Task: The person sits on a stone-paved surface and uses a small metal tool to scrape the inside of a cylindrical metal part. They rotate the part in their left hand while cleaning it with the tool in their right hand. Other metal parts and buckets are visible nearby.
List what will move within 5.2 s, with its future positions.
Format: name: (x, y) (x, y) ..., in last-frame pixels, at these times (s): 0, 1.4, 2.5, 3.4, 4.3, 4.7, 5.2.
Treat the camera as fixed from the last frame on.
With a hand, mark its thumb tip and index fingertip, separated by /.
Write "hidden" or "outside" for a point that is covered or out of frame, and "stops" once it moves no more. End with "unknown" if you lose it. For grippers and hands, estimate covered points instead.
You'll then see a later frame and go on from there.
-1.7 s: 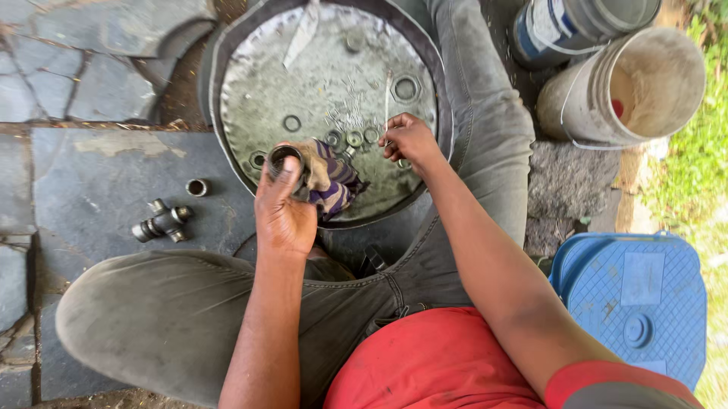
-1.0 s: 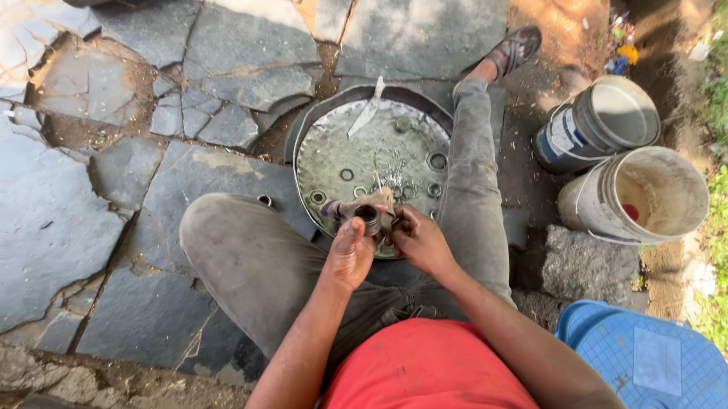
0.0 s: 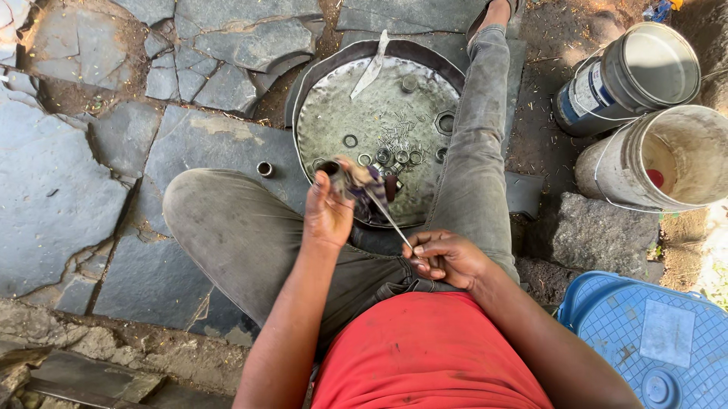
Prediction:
cylindrical metal part: (330, 174) (359, 190) (376, 212) (369, 209) (370, 205) (369, 204) (378, 208)
thin metal scraping tool: (391, 222) (425, 208) (414, 233) (412, 222) (405, 224) (402, 214) (412, 202)
purple and beige rag: (363, 184) (382, 191) (382, 191) (384, 191) (384, 183) (378, 183) (378, 187)
left hand: (320, 178)/(336, 162) (342, 187)/(368, 182) (360, 185)/(380, 184) (356, 180)/(379, 209) (357, 177)/(379, 194) (357, 176)/(378, 192) (369, 179)/(388, 197)
right hand: (418, 251)/(410, 255) (420, 210)/(409, 206) (410, 237)/(397, 218) (403, 224)/(392, 217) (395, 224)/(388, 213) (390, 214)/(382, 204) (398, 202)/(394, 195)

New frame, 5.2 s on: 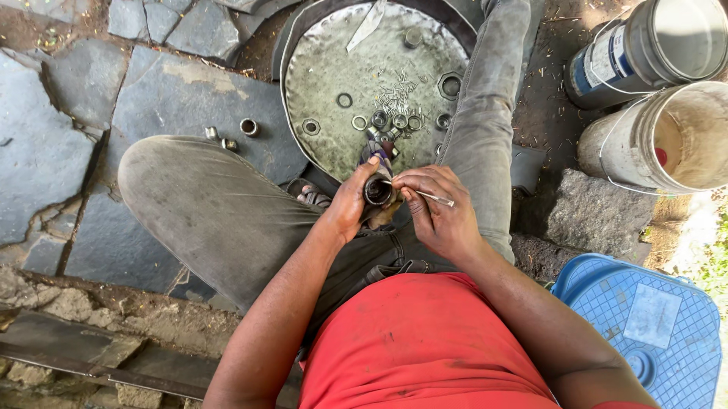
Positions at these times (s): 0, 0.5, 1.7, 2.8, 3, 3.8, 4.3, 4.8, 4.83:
cylindrical metal part: (379, 191) (369, 190) (368, 189) (368, 186) (371, 187) (370, 185) stops
thin metal scraping tool: (419, 193) (408, 180) (405, 182) (399, 221) (401, 223) (397, 222) (411, 201) stops
left hand: (372, 160)/(390, 180) (367, 160)/(382, 180) (364, 161)/(379, 181) (357, 156)/(378, 173) (362, 158)/(382, 179) (360, 159)/(381, 176) stops
right hand: (403, 191)/(400, 183) (392, 181)/(387, 178) (391, 187)/(384, 185) (393, 221)/(381, 211) (396, 223)/(384, 213) (393, 216)/(379, 200) (394, 199)/(392, 190) stops

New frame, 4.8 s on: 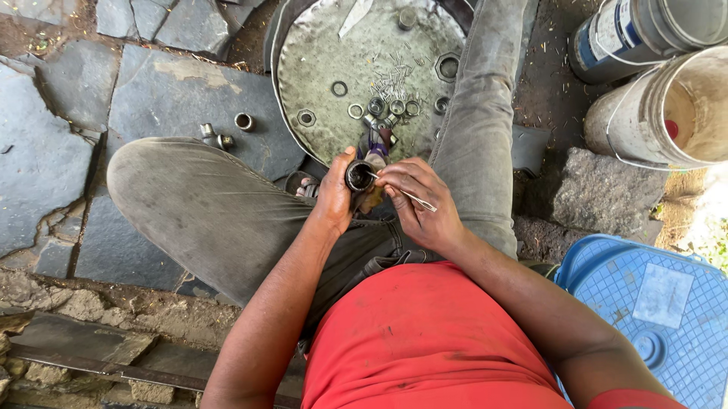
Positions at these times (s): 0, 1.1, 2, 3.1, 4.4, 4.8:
cylindrical metal part: (359, 175) (365, 183) (365, 183) (361, 180) (341, 172) (342, 171)
thin metal scraping tool: (402, 191) (407, 204) (402, 208) (401, 208) (439, 174) (421, 187)
left hand: (346, 149)/(370, 165) (354, 155)/(375, 169) (351, 155)/(372, 167) (345, 152)/(370, 172) (324, 147)/(351, 175) (324, 147)/(350, 169)
right hand: (385, 188)/(381, 181) (387, 197)/(383, 193) (384, 203)/(379, 198) (379, 204)/(373, 196) (440, 171)/(425, 173) (438, 186)/(416, 189)

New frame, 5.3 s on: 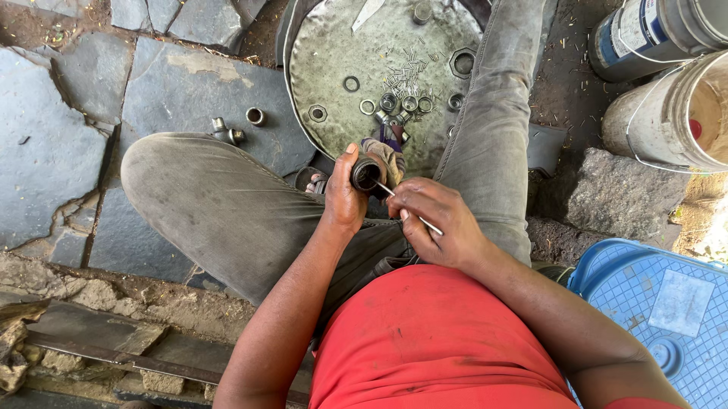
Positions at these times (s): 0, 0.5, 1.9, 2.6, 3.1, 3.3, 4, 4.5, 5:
thin metal scraping tool: (409, 208) (404, 213) (401, 212) (414, 200) (407, 189) (412, 183) (414, 174) (410, 182) (429, 201)
left hand: (346, 149)/(367, 161) (351, 150)/(372, 173) (354, 150)/(370, 157) (360, 152)/(379, 163) (362, 150)/(386, 177) (361, 146)/(382, 166) (363, 150)/(384, 170) (357, 149)/(371, 158) (342, 145)/(363, 173)
right hand: (407, 210)/(393, 202) (397, 214)/(395, 221) (389, 215)/(386, 216) (407, 187)/(409, 212) (401, 165)/(406, 201) (406, 160)/(403, 195) (402, 149)/(397, 186) (387, 163)/(402, 192) (408, 197)/(412, 197)

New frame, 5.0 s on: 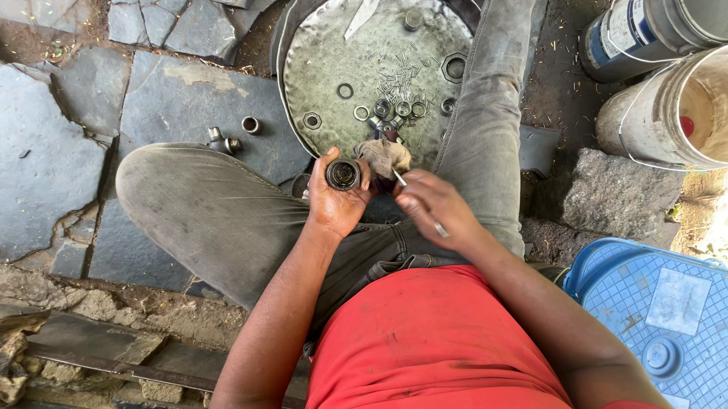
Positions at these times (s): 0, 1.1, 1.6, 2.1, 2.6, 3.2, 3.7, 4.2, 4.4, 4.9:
cylindrical metal part: (344, 175) (368, 179) (372, 174) (371, 179) (372, 183) (378, 191) (376, 191) (374, 190) (372, 187) (365, 191)
thin metal scraping tool: (419, 203) (413, 189) (407, 185) (399, 197) (393, 200) (397, 206) (400, 195) (396, 200) (394, 210) (395, 212)
purple and beige rag: (383, 159) (370, 158) (365, 153) (365, 155) (370, 161) (380, 167) (377, 167) (378, 163) (378, 163) (373, 166)
left hand: (332, 150)/(354, 177) (349, 156)/(366, 163) (356, 152)/(358, 177) (359, 155)/(359, 183) (361, 160)/(364, 183) (363, 166)/(376, 177) (365, 169)/(374, 180) (356, 166)/(362, 159) (357, 165)/(364, 171) (348, 165)/(359, 171)
right hand: (398, 199)/(402, 199) (424, 198)/(422, 178) (423, 196)/(409, 181) (414, 207)/(399, 192) (412, 216)/(393, 195) (407, 212)/(397, 201) (416, 207)/(406, 192) (412, 209)/(404, 196) (403, 217)/(397, 208) (409, 219)/(400, 210)

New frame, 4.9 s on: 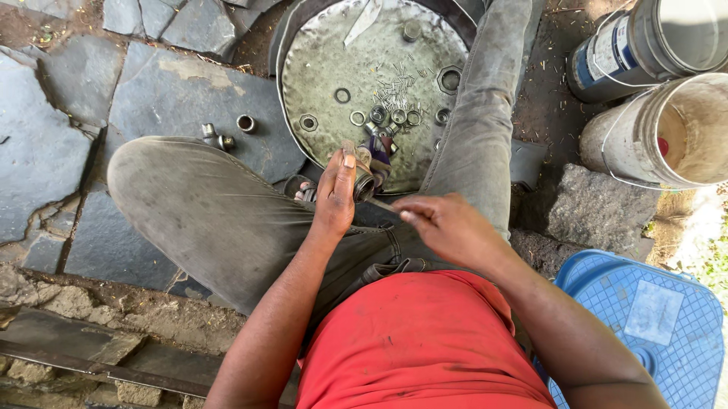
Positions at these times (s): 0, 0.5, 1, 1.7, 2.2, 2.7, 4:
cylindrical metal part: (363, 186) (365, 182) (365, 180) (351, 178) (337, 166) (376, 181) (374, 179)
thin metal scraping tool: (392, 209) (393, 205) (384, 215) (393, 171) (398, 195) (390, 161) (390, 185)
left hand: (348, 159)/(357, 166) (350, 159)/(360, 164) (353, 153)/(362, 163) (335, 146)/(364, 169) (312, 134)/(343, 151) (363, 162)/(384, 160) (369, 151)/(380, 167)
right hand: (407, 216)/(397, 207) (407, 214)/(396, 204) (397, 221)/(379, 223) (402, 189)/(395, 176) (407, 204)/(395, 206) (386, 172)/(386, 182) (407, 210)/(394, 186)

